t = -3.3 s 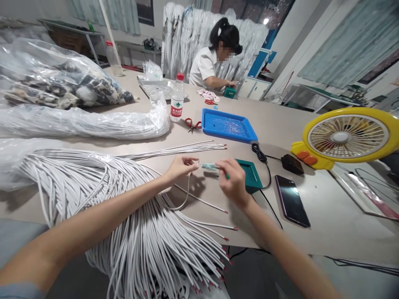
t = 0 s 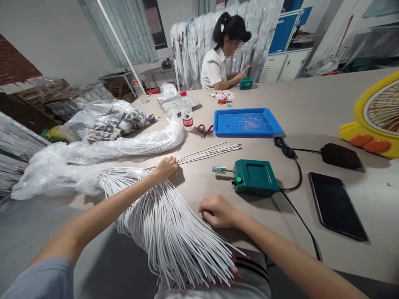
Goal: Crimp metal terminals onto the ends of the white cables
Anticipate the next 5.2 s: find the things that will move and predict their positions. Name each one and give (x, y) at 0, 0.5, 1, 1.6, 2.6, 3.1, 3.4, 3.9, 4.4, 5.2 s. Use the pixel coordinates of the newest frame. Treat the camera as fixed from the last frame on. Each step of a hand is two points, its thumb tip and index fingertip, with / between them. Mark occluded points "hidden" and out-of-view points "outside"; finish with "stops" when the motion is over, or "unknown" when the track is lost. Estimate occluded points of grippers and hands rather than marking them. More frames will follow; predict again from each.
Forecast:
white cable: (187, 156) (188, 157) (240, 257) (195, 215) (197, 212) (194, 215) (194, 215) (195, 212) stops
left hand: (173, 166)/(174, 168) (178, 159)/(175, 163) (227, 251)/(224, 256) (213, 181)/(215, 183) (214, 186)/(211, 186) (215, 190)/(217, 182) (215, 190)/(217, 182) (214, 185)/(212, 188) stops

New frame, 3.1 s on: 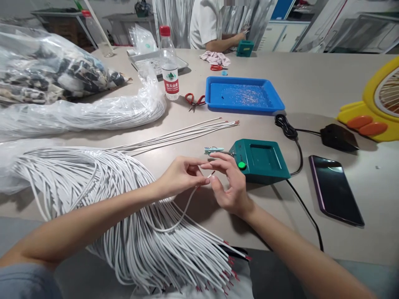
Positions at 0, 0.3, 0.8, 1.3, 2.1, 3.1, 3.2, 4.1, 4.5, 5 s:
left hand: (213, 180)/(214, 168) (213, 180)/(214, 167) (213, 174)/(208, 177) (213, 175)/(207, 177) (211, 176)/(205, 177) (210, 173)/(207, 176) (210, 172)/(207, 175) (211, 174)/(208, 178) (211, 175)/(207, 179) (211, 173)/(210, 178)
right hand: (214, 177)/(208, 165) (219, 176)/(220, 161) (211, 170)/(211, 160) (210, 170)/(209, 164) (209, 167)/(210, 171) (207, 168)/(208, 171) (208, 167)/(209, 171) (210, 168)/(208, 158) (210, 168)/(208, 162) (212, 169)/(210, 165)

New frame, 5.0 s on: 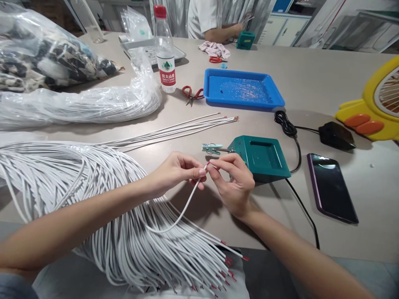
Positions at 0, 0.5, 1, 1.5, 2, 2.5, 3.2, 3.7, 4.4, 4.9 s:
white cable: (181, 216) (180, 216) (178, 214) (174, 215) (177, 214) (183, 215) (181, 213) (177, 220) (174, 217) (172, 218)
left hand: (210, 173)/(208, 177) (208, 171)/(207, 177) (207, 172)/(205, 177) (207, 173)/(203, 179) (209, 175)/(206, 179) (211, 176)/(207, 178) (209, 175)/(203, 175) (210, 179)/(205, 184) (202, 164)/(199, 169) (197, 175)/(198, 177)
right hand: (210, 167)/(208, 164) (214, 171)/(212, 158) (214, 167)/(208, 162) (212, 169)/(204, 163) (207, 166)/(211, 162) (209, 168)/(213, 157) (208, 170)/(204, 169) (209, 172)/(209, 178) (212, 168)/(205, 158) (206, 169)/(198, 164)

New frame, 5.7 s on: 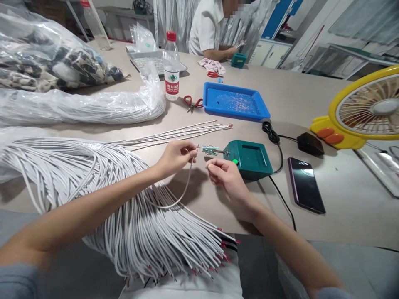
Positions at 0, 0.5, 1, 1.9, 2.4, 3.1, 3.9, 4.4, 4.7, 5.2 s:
white cable: (181, 199) (184, 197) (184, 197) (185, 199) (182, 196) (181, 204) (196, 215) hidden hidden hidden
white cable: hidden hidden hidden hidden hidden hidden (179, 132) (208, 147) (222, 260) (189, 197)
left hand: (198, 155)/(198, 158) (200, 157)/(201, 150) (199, 157)/(201, 152) (198, 159)/(200, 155) (202, 152)/(203, 149) (207, 160)/(200, 153) (169, 140)/(171, 145) (199, 151)/(199, 155) (216, 242)/(203, 245) (211, 174)/(203, 185)
right hand: (209, 163)/(209, 169) (216, 157)/(220, 152) (214, 155)/(217, 155) (219, 147)/(217, 146) (205, 152)/(204, 146) (202, 157)/(203, 165) (211, 159)/(211, 172) (190, 172)/(197, 181) (196, 165)/(200, 176) (215, 155)/(208, 157)

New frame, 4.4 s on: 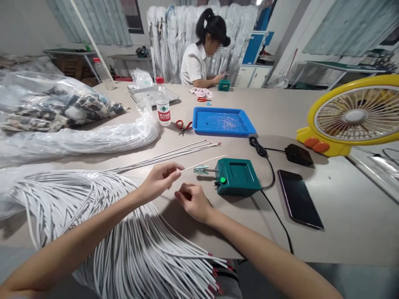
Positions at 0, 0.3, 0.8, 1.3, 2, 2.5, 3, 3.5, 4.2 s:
white cable: (190, 168) (193, 283) (173, 219) (175, 221) (174, 222) (175, 220) (172, 221) stops
left hand: (181, 173)/(183, 176) (183, 262)/(179, 269) (193, 194)/(187, 205) (190, 184)/(192, 190) (191, 188)/(189, 191) (191, 186)/(189, 190) (189, 186)/(188, 189) (190, 184)/(190, 186) (190, 185)/(185, 186)
right hand: (176, 193)/(184, 202) (181, 186)/(186, 197) (196, 175)/(191, 178) (188, 178)/(188, 179) (189, 180)/(187, 172) (189, 180)/(188, 175) (189, 177)/(187, 176) (189, 177)/(190, 182) (188, 180)/(188, 172)

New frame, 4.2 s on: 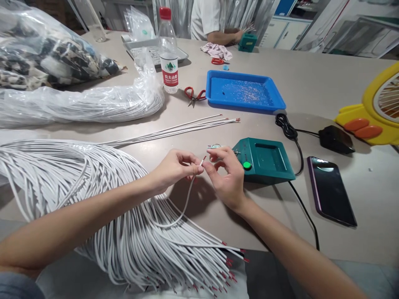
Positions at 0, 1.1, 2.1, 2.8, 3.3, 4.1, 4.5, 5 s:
right hand: (206, 163)/(206, 153) (204, 162)/(204, 162) (208, 156)/(205, 157) (209, 156)/(209, 163) (213, 158)/(203, 154) (204, 160)/(204, 164) (207, 160)/(207, 168) (207, 161)/(204, 155)

